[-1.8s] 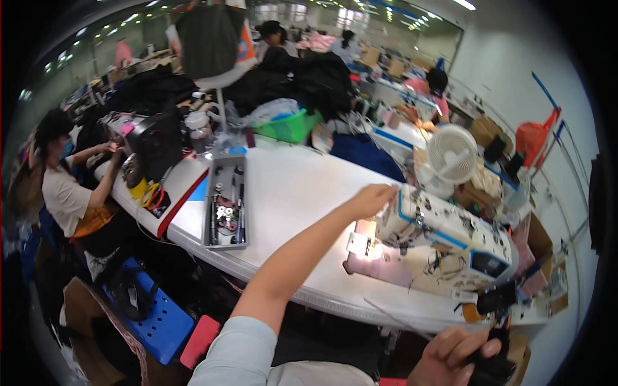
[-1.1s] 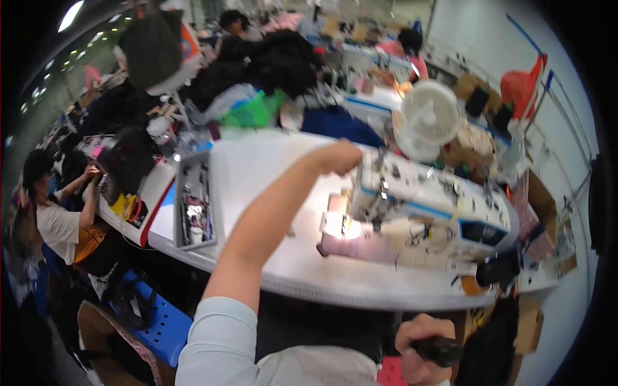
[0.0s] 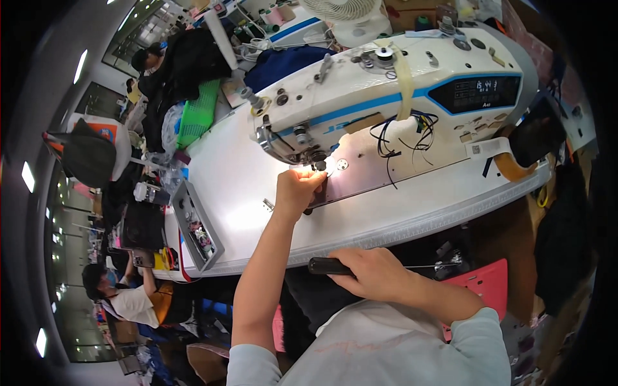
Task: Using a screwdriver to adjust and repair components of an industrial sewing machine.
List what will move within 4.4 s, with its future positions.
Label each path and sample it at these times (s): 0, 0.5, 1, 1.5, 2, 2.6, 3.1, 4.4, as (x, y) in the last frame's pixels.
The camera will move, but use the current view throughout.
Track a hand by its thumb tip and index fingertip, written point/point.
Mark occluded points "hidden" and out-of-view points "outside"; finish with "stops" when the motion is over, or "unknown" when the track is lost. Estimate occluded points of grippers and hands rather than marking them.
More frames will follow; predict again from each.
long screwdriver with black and yellow handle: (352, 266) (362, 257) (372, 250) (401, 236) (442, 253) (426, 273) (457, 282) (378, 236)
metal needle plate: (322, 171) (325, 171) (319, 184) (333, 200) (381, 194) (429, 161) stops
left hand: (325, 173)/(318, 189) (313, 177)/(311, 187) (312, 188)/(310, 198) (329, 219)/(323, 216) (368, 223)/(370, 212) (413, 221)/(412, 209) (393, 288)/(392, 280) (388, 237)/(374, 216)
right hand: (335, 277)/(335, 259) (346, 268)/(345, 249) (360, 256)/(360, 239) (385, 243)/(386, 229) (420, 264)/(419, 249) (413, 286)/(411, 274) (416, 296)/(418, 284) (407, 303)/(423, 264)

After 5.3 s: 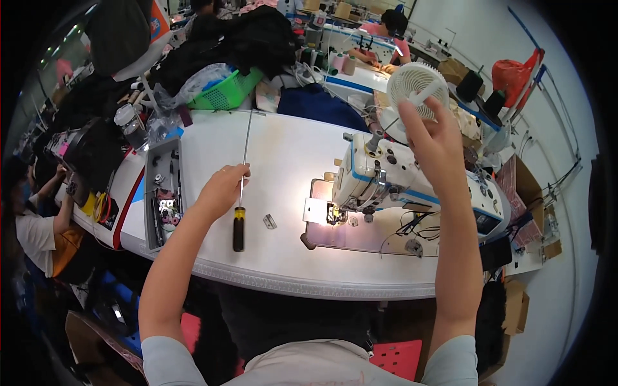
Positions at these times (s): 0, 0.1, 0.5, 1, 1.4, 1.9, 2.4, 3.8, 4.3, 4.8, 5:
long screwdriver with black and yellow handle: (241, 193) (245, 192) (229, 190) (236, 192) stops
thin white-handled pick tool: (398, 119) (399, 115) (398, 248) (378, 201) (368, 201) (374, 200) (372, 197) hidden hidden hidden hidden
left hand: (243, 180)/(247, 171) (243, 180)/(247, 174) (227, 174)/(239, 167) (303, 214)/(306, 203) (315, 224)/(316, 219) (314, 227)/(314, 220) (313, 227)/(313, 220) (315, 224)/(316, 218) (214, 226)/(195, 208) (140, 229)/(133, 216) (167, 224)/(172, 212)
right hand: (403, 107)/(409, 102) (396, 96)/(396, 104) (389, 240)/(376, 239) (365, 194)/(353, 206) (354, 194)/(345, 206) (361, 195)/(351, 205) (357, 192)/(348, 203) (355, 197)/(350, 205) (369, 191)/(363, 204) unknown

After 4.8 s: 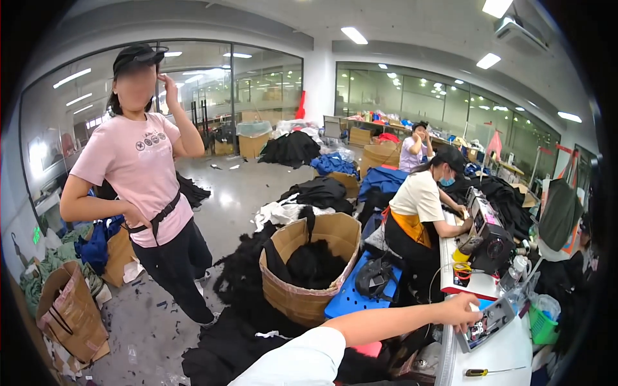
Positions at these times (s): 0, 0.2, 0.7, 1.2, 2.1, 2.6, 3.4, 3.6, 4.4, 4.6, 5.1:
long screwdriver with black and yellow handle: (491, 372) (491, 372) (491, 372) (491, 372) (491, 372) (491, 372) (491, 372) (491, 372) outside (529, 370) hidden
left hand: (479, 315)/(477, 305) (490, 335)/(488, 334) outside outside outside outside outside outside outside/(507, 383) (525, 378)/(539, 364) outside

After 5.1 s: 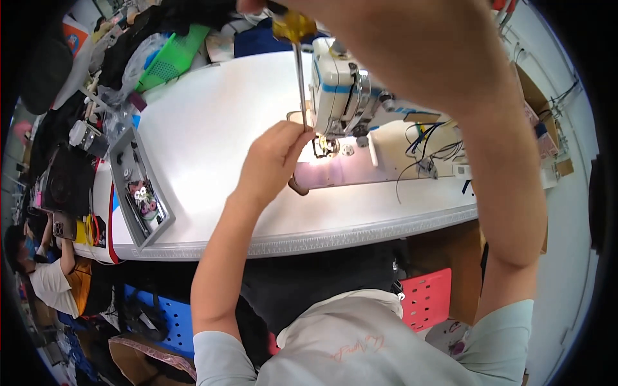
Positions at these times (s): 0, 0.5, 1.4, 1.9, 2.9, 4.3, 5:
long screwdriver with black and yellow handle: (297, 50) (298, 90) (293, 103) (268, 67) (282, 73) (349, 54) (318, 21)
left hand: (309, 138)/(304, 133) (313, 141)/(310, 135) (313, 142)/(308, 137) (309, 142)/(305, 136) (319, 142)/(315, 135) (340, 144)/(342, 138) (324, 147)/(321, 143)
right hand: (374, 1)/outside outside outside unknown

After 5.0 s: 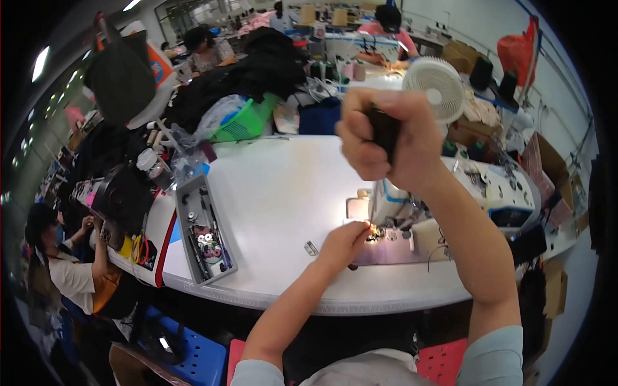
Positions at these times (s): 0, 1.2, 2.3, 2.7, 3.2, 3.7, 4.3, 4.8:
long screwdriver with black and yellow handle: (382, 140) (325, 157) (347, 162) (305, 89) (353, 166) (364, 186) (342, 166) (357, 160)
right hand: (378, 87)/(368, 134) (344, 183)/(361, 173) (374, 191)/(365, 188) (352, 154)/(360, 144) (355, 102)/(362, 158) (369, 68)/(347, 123) (344, 80)/(331, 140) (375, 77)/(357, 115)

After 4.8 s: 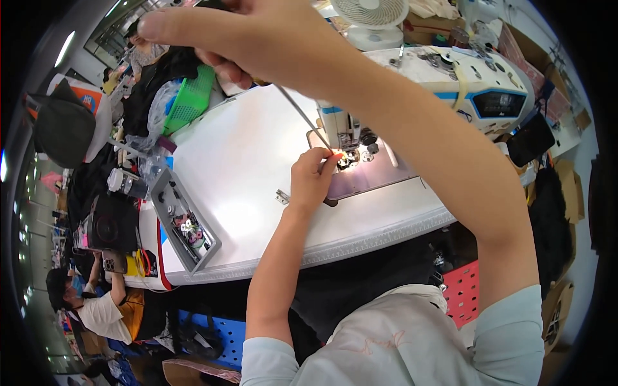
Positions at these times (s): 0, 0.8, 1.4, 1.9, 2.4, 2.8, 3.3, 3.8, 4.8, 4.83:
long screwdriver with black and yellow handle: (276, 87) (283, 87) (330, 73) (288, 40) (290, 78) (322, 56) (285, 76) (271, 95) (274, 89) (273, 87)
left hand: (338, 155)/(333, 155) (337, 155)/(334, 153) (354, 155)/(346, 157) (341, 154)/(338, 153) (337, 157)/(334, 155) (349, 155)/(345, 154) (341, 158)/(337, 156) stops
right hand: (156, 1)/(207, 40) outside/(208, 58) outside/(235, 54) outside/(224, 49) outside/(202, 34) outside/(233, 15) (178, 5)/(186, 60) (152, 13)/(192, 53) outside/(199, 53) outside/(196, 57)

